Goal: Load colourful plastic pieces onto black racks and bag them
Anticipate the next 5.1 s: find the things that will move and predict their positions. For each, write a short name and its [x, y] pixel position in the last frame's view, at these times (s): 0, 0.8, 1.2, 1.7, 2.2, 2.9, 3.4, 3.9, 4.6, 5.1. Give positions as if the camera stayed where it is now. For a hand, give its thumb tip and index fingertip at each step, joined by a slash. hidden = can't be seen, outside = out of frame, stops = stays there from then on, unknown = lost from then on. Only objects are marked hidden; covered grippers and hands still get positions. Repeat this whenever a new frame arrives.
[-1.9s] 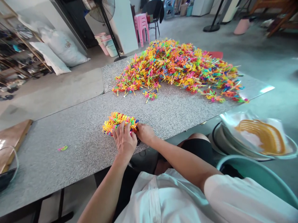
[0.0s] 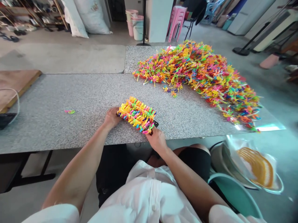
orange plastic piece with blue and green rings: [174, 94] [174, 94] [174, 94] [174, 94] [174, 94] [168, 99] [164, 105] [164, 116] stops
small white plastic stem: hidden hidden hidden hidden hidden hidden hidden hidden [145, 83] [156, 93]
left hand: [124, 116]/[124, 114] [125, 116]/[125, 112] [125, 116]/[126, 112] [125, 115]/[125, 112] [123, 115]/[123, 114] [120, 114]/[122, 114] [121, 114]/[124, 113] [93, 114]/[96, 111] [101, 113]/[102, 110] [98, 117]/[100, 111]
right hand: [147, 132]/[147, 131] [149, 132]/[148, 132] [149, 131]/[148, 131] [147, 132]/[148, 130] [147, 132]/[146, 131] [168, 100]/[169, 102] [170, 101]/[167, 101] [163, 111]/[162, 112] [147, 85]/[145, 84] [156, 96]/[157, 96]

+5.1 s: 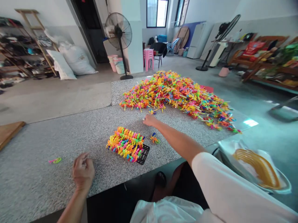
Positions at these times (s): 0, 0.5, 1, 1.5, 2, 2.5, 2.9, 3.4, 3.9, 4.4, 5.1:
orange plastic piece with blue and green rings: [154, 139] [161, 153] [157, 163] [158, 166] [158, 167] [159, 169] [160, 170] [156, 170] [153, 171] [158, 144] [154, 138]
small white plastic stem: [144, 119] [157, 145] [164, 152] [161, 164] [161, 163] [163, 166] [163, 167] [159, 167] [157, 171] [157, 146] [162, 139]
left hand: [88, 160]/[90, 152] [162, 158]/[157, 155] [156, 158]/[151, 157] [158, 163]/[152, 158] [158, 164]/[154, 163] [160, 165]/[155, 164] [161, 167]/[156, 166] [158, 166]/[153, 166] [153, 165]/[148, 159] [139, 172]/[137, 169] [152, 134]/[156, 130]
right hand: [145, 122]/[146, 121] [160, 148]/[157, 146] [164, 156]/[161, 151] [162, 165]/[160, 164] [162, 166]/[160, 163] [163, 168]/[161, 165] [165, 170]/[162, 166] [160, 170]/[157, 169] [157, 176]/[158, 178] [150, 151]/[154, 152] [161, 141]/[160, 140]

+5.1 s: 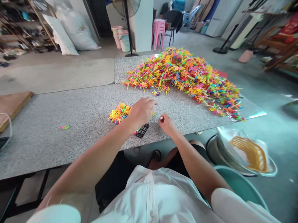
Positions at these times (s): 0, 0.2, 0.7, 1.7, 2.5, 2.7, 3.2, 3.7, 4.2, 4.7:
orange plastic piece with blue and green rings: [153, 114] [153, 114] [169, 111] [161, 126] [158, 128] [160, 129] [161, 129] [158, 131] [158, 144] [150, 119]
small white plastic stem: [162, 118] [165, 125] [179, 124] [169, 130] [164, 134] [164, 132] [165, 132] [164, 134] [158, 148] hidden
left hand: [151, 109]/[156, 107] [153, 115]/[156, 113] [174, 109]/[168, 109] [162, 129]/[157, 126] [158, 127]/[153, 124] [160, 128]/[155, 124] [161, 129]/[161, 131] [162, 134]/[159, 136] [156, 145]/[153, 149] [137, 124]/[138, 122]
right hand: [160, 120]/[159, 119] [165, 129]/[164, 128] [182, 126]/[176, 125] [168, 131]/[166, 129] [163, 138]/[161, 134] [166, 135]/[163, 133] [166, 133]/[164, 131] [163, 137]/[160, 135] [158, 156]/[154, 154] [146, 125]/[145, 126]

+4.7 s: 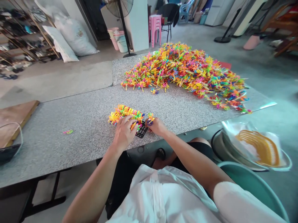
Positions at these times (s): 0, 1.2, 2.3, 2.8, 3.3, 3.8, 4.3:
orange plastic piece with blue and green rings: [150, 118] [143, 120] [143, 122] [142, 122] [142, 122] [148, 125] [148, 130]
left hand: [136, 124]/[137, 122] [139, 125]/[141, 124] [144, 126]/[140, 122] [143, 126]/[140, 122] [143, 124]/[140, 122] [144, 127]/[145, 126] [145, 128]/[144, 131]
right hand: [146, 125]/[145, 126] [143, 125]/[143, 125] [146, 127]/[144, 126] [144, 125]/[143, 125] [143, 125]/[143, 124] [147, 132]/[148, 133] [151, 139]/[153, 141]

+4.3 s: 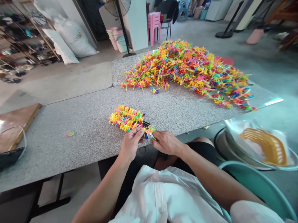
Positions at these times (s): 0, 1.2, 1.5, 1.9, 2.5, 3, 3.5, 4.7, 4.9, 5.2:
orange plastic piece with blue and green rings: [149, 131] [151, 130] [154, 131] [148, 128] [152, 136] [154, 131] [154, 134] [153, 132] [148, 127] [149, 129]
small white plastic stem: hidden hidden hidden [156, 130] [158, 127] [160, 124] [160, 125] [159, 125] [163, 125] [156, 133]
left hand: [146, 130]/[145, 132] [148, 133]/[149, 133] [149, 133]/[150, 133] [142, 128]/[142, 129] [152, 135]/[152, 135] [156, 135]/[153, 131] [154, 134]/[154, 132] [155, 131]/[153, 132] [149, 127]/[145, 129] [150, 128]/[147, 127]
right hand: [152, 140]/[155, 142] [152, 137]/[154, 138] [150, 140]/[153, 141] [154, 133]/[152, 135] [156, 130]/[152, 128] [158, 127]/[155, 125] [158, 129]/[155, 126] [158, 127]/[153, 121] [161, 129]/[159, 119] [155, 137]/[156, 135]

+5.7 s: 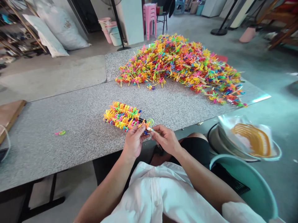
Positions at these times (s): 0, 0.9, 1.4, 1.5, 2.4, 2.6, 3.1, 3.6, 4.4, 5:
orange plastic piece with blue and green rings: [147, 126] [149, 132] [148, 119] [145, 121] [141, 117] [141, 117] [141, 118] [141, 119] [138, 117] [138, 117]
small white plastic stem: [150, 129] [152, 136] hidden hidden hidden hidden hidden hidden hidden hidden
left hand: [147, 125]/[145, 126] [149, 134]/[148, 134] [130, 136]/[130, 133] [128, 136]/[129, 134] [137, 124]/[137, 116] [139, 123]/[139, 119] [141, 123]/[141, 120] [141, 123]/[140, 123] [139, 122]/[137, 122] [138, 123]/[138, 121]
right hand: [150, 133]/[150, 132] [153, 139]/[151, 138] [144, 127]/[146, 128] [142, 127]/[144, 129] [142, 121]/[141, 122] [142, 121]/[141, 122] [142, 121]/[141, 122] [142, 120]/[141, 121] [139, 120]/[140, 121] [139, 121]/[140, 121]

